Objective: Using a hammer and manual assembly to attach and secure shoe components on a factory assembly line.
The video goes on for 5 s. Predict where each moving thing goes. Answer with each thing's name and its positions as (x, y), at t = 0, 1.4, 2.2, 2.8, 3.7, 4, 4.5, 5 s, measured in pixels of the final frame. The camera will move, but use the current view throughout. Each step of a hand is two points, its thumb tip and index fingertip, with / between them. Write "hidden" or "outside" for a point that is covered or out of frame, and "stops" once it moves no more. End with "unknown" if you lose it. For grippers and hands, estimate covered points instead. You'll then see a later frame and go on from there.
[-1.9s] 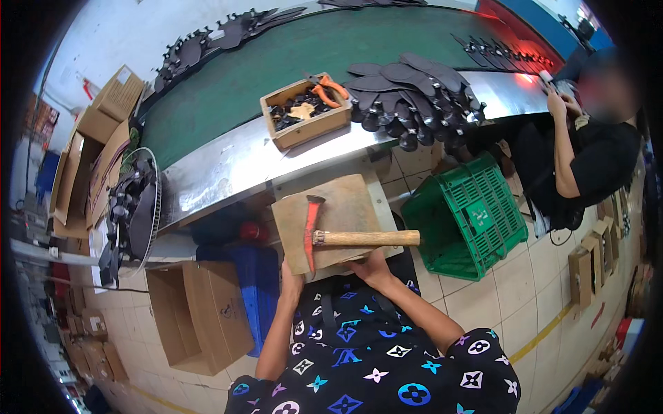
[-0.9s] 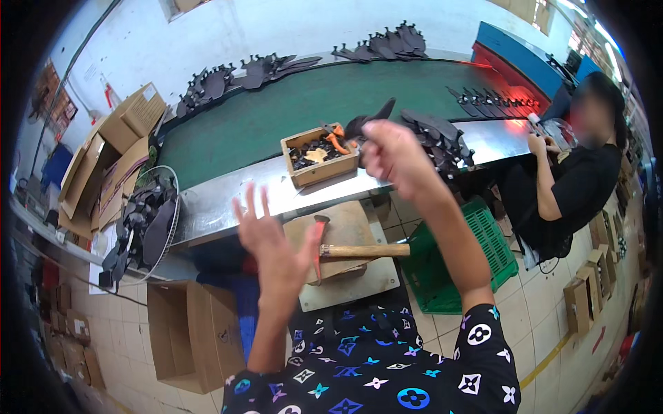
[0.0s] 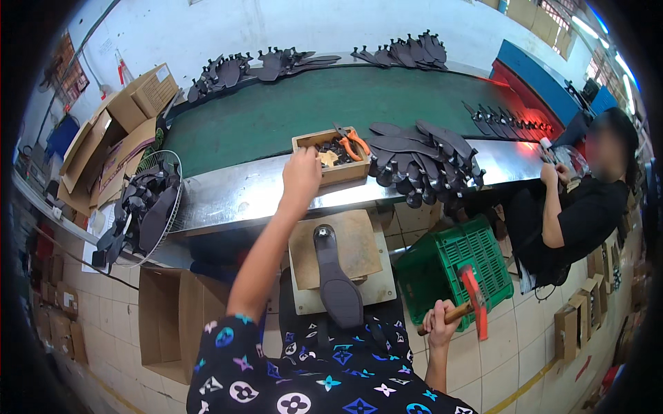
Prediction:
red-headed hammer with wooden handle: (461, 309) (365, 205) (337, 225) (341, 231) (428, 220) (379, 231) (340, 257) (348, 261)
black heeled shoe sole: (335, 277) (339, 280) (349, 282) (352, 286) (347, 277) (346, 281) (341, 342) (353, 340)
small black heel tip with pin: hidden (342, 225) hidden hidden (331, 232) (331, 232) (339, 293) (353, 296)
left hand: (318, 162)/(314, 158) (336, 239)/(329, 224) (341, 237)/(330, 225) (335, 240)/(334, 227) (340, 248)/(309, 201) (333, 239)/(327, 224) (341, 312)/(346, 318) (353, 311)/(368, 328)
right hand: (438, 302)/(440, 315) (348, 234)/(348, 225) (349, 232)/(340, 221) (346, 243)/(343, 233) (396, 259)/(396, 250) (374, 257)/(377, 253) (350, 267)/(347, 248) (373, 284)/(344, 305)

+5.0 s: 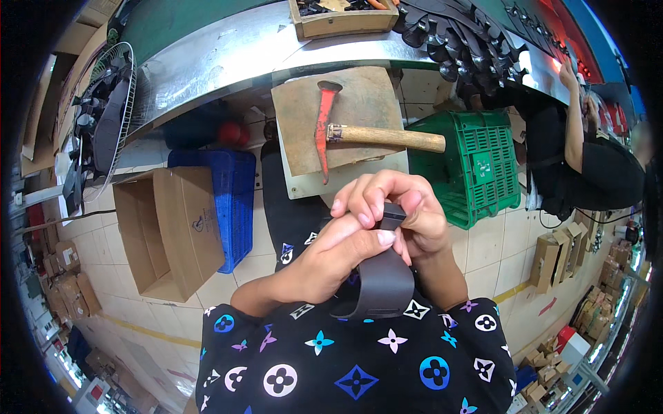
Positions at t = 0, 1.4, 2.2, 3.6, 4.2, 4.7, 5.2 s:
red-headed hammer with wooden handle: (363, 135) (363, 135) (424, 175) (527, 134) (487, 144) (448, 122) (445, 105)
black heeled shoe sole: (383, 271) (97, 134) hidden hidden hidden hidden hidden
small black heel tip with pin: hidden hidden hidden (459, 107) (408, 166) (384, 147) (380, 126)
left hand: (386, 228)/(402, 251) (136, 137)/(135, 133) (341, 103)/(308, 73) (434, 126)/(463, 119) (391, 175)/(393, 144) (373, 160)/(368, 140) (368, 139)/(357, 90)
right hand: (432, 199)/(373, 218) outside (424, 190)/(431, 199) (509, 156)/(468, 113) (426, 178)/(419, 159) (399, 155)/(389, 144) (391, 138)/(395, 134)

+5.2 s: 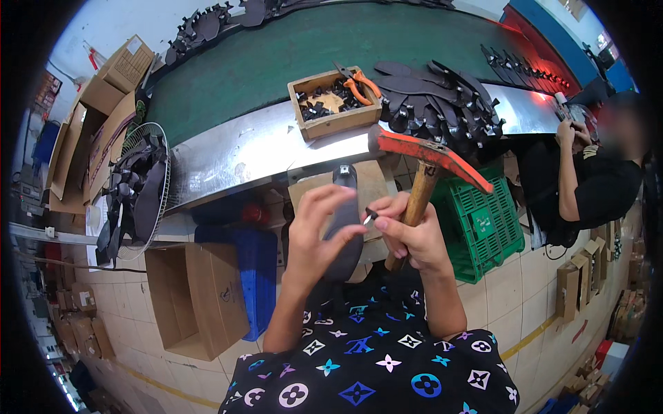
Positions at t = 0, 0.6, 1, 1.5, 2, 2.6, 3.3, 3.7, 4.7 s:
red-headed hammer with wooden handle: (422, 186) (358, 161) (344, 174) (347, 171) (421, 205) (372, 207) (360, 221) stops
black heeled shoe sole: (344, 223) (346, 234) (347, 238) (348, 237) (346, 236) (346, 237) (365, 329) (318, 280) hidden
small black heel tip with pin: (370, 215) (342, 176) (341, 177) (340, 179) (338, 180) (349, 217) (368, 282) (289, 227) hidden
left hand: (362, 226)/(349, 192) (341, 186)/(335, 173) (339, 187)/(333, 174) (340, 188)/(336, 174) (343, 197)/(312, 145) (338, 196)/(329, 181) (363, 299)/(380, 311) (290, 230)/(300, 232) (230, 152)/(216, 129)
right hand: (378, 224)/(382, 220) (350, 178)/(349, 169) (352, 187)/(346, 173) (356, 188)/(351, 173) (399, 227)/(402, 206) (375, 229)/(377, 217) (371, 286)/(355, 285) (372, 231)/(361, 220) (422, 87)/(424, 83)

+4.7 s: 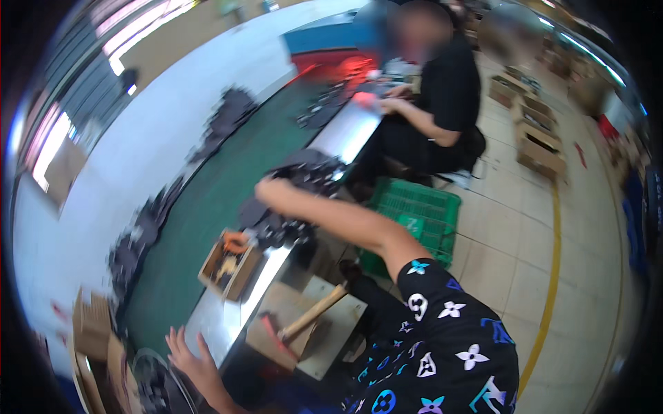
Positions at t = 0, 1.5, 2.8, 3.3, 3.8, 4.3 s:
red-headed hammer with wooden handle: (300, 323) (373, 289) (271, 273) (268, 297) (268, 293) (315, 278)
black heeled shoe sole: (285, 176) (292, 334) (297, 328) (315, 326) stops
left hand: (197, 338)/(180, 329) (225, 265)/(224, 264) (261, 306)/(242, 303) (276, 314)/(265, 307) (278, 314)/(268, 307) (290, 316)/(244, 307)
right hand: (273, 198)/(273, 194) (369, 301)/(370, 300) (281, 306)/(276, 300) (271, 308)/(266, 302) (278, 310)/(271, 301) (305, 311)/(294, 299)

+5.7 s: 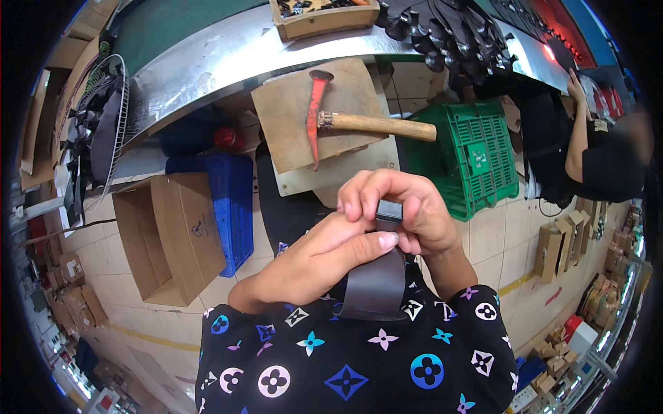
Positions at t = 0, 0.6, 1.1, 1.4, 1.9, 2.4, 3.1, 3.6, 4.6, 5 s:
red-headed hammer with wooden handle: (357, 122) (357, 122) (357, 122) (357, 122) (357, 122) (357, 122) (357, 122) (357, 122) (445, 188) (441, 162)
black heeled shoe sole: (377, 271) (388, 292) (382, 262) (383, 267) (419, 228) (483, 153) stops
black heeled shoe sole: hidden hidden hidden hidden hidden hidden outside (82, 133) stops
black heeled shoe sole: hidden hidden hidden hidden hidden hidden hidden outside (321, 115) (321, 115)
small black heel tip with pin: (390, 210) (398, 234) (379, 210) (387, 212) (426, 170) hidden hidden hidden hidden hidden
left hand: (389, 235)/(409, 242) (396, 263)/(403, 258) (379, 230)/(376, 229) (388, 235)/(387, 236) (433, 185)/(436, 139) (386, 156)/(365, 102) (242, 16)/outside (99, 121)/(64, 131) (302, 3)/outside (302, 8)/(299, 5)
right hand: (413, 204)/(360, 216) (410, 251)/(357, 229) (377, 221)/(344, 207) (403, 237)/(341, 190) (422, 264)/(422, 227) (500, 119)/(497, 122) outside outside (436, 190)/(431, 196) (431, 161)/(427, 167)

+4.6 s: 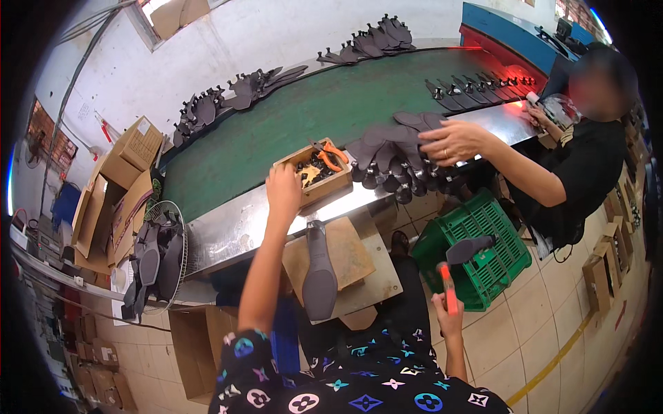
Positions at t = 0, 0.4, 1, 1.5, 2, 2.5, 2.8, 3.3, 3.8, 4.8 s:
red-headed hammer with wooden handle: (448, 290) (434, 271) (390, 228) (394, 256) (380, 238) (330, 223) (328, 235) (348, 231) (371, 250) (329, 267)
black heeled shoe sole: (319, 271) (319, 271) (319, 271) (319, 271) (319, 271) (335, 284) (339, 287) (338, 283) (340, 285) (337, 356)
small black heel tip with pin: hidden hidden (335, 260) (331, 276) (337, 249) (318, 235) (319, 236) (322, 237) (322, 238) (338, 314)
left hand: (298, 177)/(294, 171) (302, 177)/(299, 174) (330, 267)/(325, 267) (328, 286)/(321, 290) (334, 264)/(323, 257) (324, 243)/(318, 234) (322, 245)/(317, 237) (322, 246)/(322, 237) (328, 252)/(295, 213) (325, 331)/(339, 333)
right hand: (435, 295)/(434, 301) (420, 274)/(419, 280) (352, 249)/(346, 237) (339, 288)/(340, 268) (344, 256)/(342, 243) (323, 233)/(324, 225) (332, 241)/(327, 231) (340, 248)/(338, 237) (347, 270)/(347, 251) (334, 286)/(327, 270)

